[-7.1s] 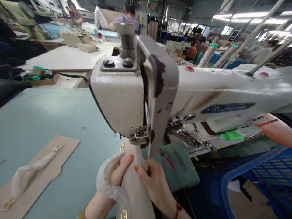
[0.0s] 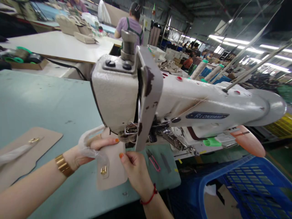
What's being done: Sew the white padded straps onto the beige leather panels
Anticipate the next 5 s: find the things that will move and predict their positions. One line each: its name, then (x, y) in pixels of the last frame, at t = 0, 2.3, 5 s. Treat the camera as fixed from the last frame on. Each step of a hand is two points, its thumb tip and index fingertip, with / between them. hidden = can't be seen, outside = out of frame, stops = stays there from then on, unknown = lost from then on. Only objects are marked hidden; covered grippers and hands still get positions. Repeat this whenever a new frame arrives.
beige leather panel with white padded strap: (111, 157) (113, 151) (109, 150)
left hand: (117, 140)/(123, 137) (117, 139)/(118, 129) unknown
right hand: (121, 154)/(125, 167) (126, 152)/(123, 160) (121, 151)/(123, 160)

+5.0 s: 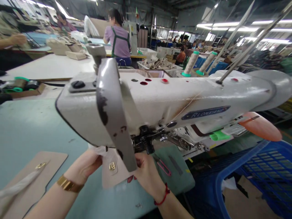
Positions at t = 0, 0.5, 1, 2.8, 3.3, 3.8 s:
beige leather panel with white padded strap: (114, 163) (114, 162) (112, 162) (105, 152) (103, 157) (101, 163)
right hand: (126, 162)/(130, 170) (129, 172)/(130, 185) (129, 165)/(128, 182) (136, 177)/(131, 181) (136, 179)/(132, 184) (137, 174)/(134, 179)

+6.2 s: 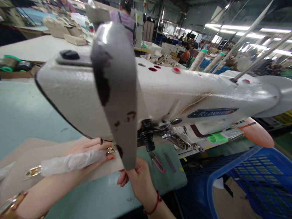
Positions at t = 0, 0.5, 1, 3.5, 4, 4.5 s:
beige leather panel with white padded strap: (73, 164) (83, 154) (90, 152) (89, 186) (90, 185) (103, 191)
right hand: (124, 160)/(121, 175) (124, 148)/(119, 162) (124, 146)/(119, 159) (124, 152)/(119, 163) (118, 151)/(118, 166) (121, 153)/(126, 165)

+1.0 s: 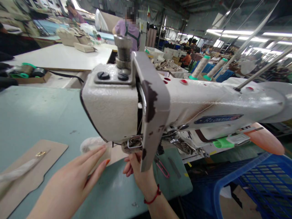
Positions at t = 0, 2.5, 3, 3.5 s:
beige leather panel with white padded strap: (98, 155) (96, 189) (98, 187) (110, 194)
right hand: (130, 149)/(125, 162) (130, 156)/(124, 167) (124, 155)/(124, 170) (127, 157)/(132, 169)

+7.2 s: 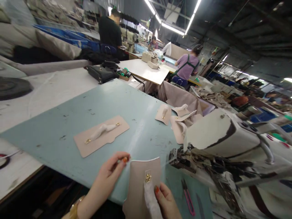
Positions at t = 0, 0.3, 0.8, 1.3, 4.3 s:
beige leather panel with white padded strap: (145, 193) (155, 129) (179, 150) (179, 150) hidden
beige leather panel with white padded strap: (102, 135) (104, 132) (134, 199) outside (149, 154)
right hand: (156, 183)/(150, 181) (159, 146)/(155, 143) (171, 192)/(164, 185) outside/(193, 213) (170, 188)/(159, 199)

